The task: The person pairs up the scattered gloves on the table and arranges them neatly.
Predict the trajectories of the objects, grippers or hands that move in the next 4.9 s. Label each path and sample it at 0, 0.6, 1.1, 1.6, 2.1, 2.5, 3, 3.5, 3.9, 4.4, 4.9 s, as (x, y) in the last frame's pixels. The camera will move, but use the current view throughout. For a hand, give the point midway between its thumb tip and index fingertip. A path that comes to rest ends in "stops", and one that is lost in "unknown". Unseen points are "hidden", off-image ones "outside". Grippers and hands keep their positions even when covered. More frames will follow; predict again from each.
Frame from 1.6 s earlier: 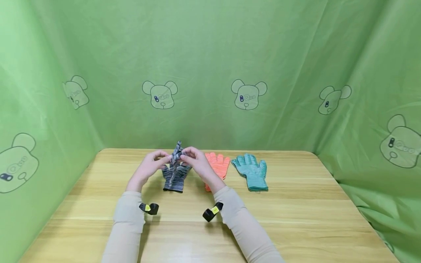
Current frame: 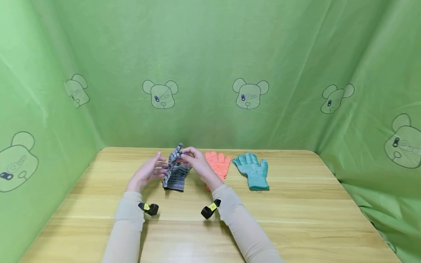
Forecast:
grey striped knit glove: (172, 164) (172, 168) (172, 169) (173, 170) stops
right hand: (192, 154) (192, 155) (193, 155) (194, 153) (195, 151) (195, 150) (196, 150) (197, 150) stops

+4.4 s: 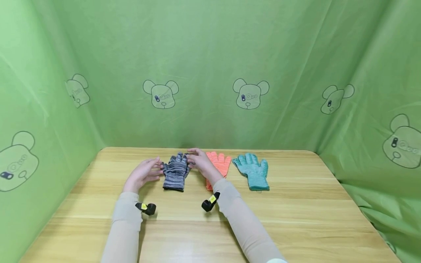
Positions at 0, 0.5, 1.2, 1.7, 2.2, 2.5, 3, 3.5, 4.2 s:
left hand: (171, 159) (172, 158) (178, 152) (186, 153) (191, 156) (191, 157) (192, 153) (196, 152) (190, 157)

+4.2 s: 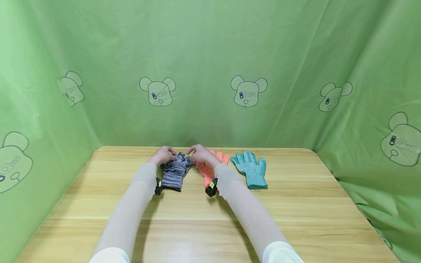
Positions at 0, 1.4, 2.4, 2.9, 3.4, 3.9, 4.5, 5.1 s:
left hand: (187, 156) (183, 151) (179, 161) (179, 156) (178, 159) (174, 160) (171, 165) (166, 167)
right hand: (200, 157) (198, 159) (198, 159) (198, 157) (200, 159) (200, 158) (195, 169) (194, 173)

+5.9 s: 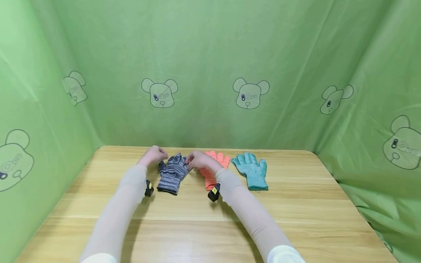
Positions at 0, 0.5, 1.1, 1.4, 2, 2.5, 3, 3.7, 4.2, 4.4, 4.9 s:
left hand: (178, 156) (184, 158) (178, 158) (179, 155) (180, 158) (181, 161) (178, 161) (176, 158) (174, 151) (174, 148) (175, 142)
right hand: (198, 166) (196, 167) (197, 169) (197, 169) (197, 169) (197, 169) (197, 169) (205, 160) (215, 154) (220, 151) (237, 144)

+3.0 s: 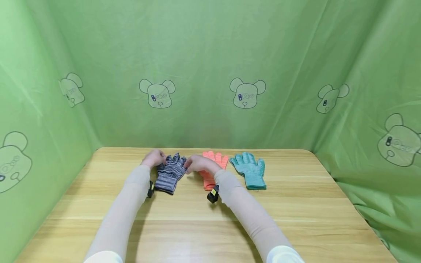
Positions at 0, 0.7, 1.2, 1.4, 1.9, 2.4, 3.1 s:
left hand: (176, 161) (174, 159) (173, 151) (172, 148) (173, 143) (173, 142) unknown
right hand: (196, 169) (203, 160) (213, 154) (218, 150) (234, 144) (252, 141) (265, 152)

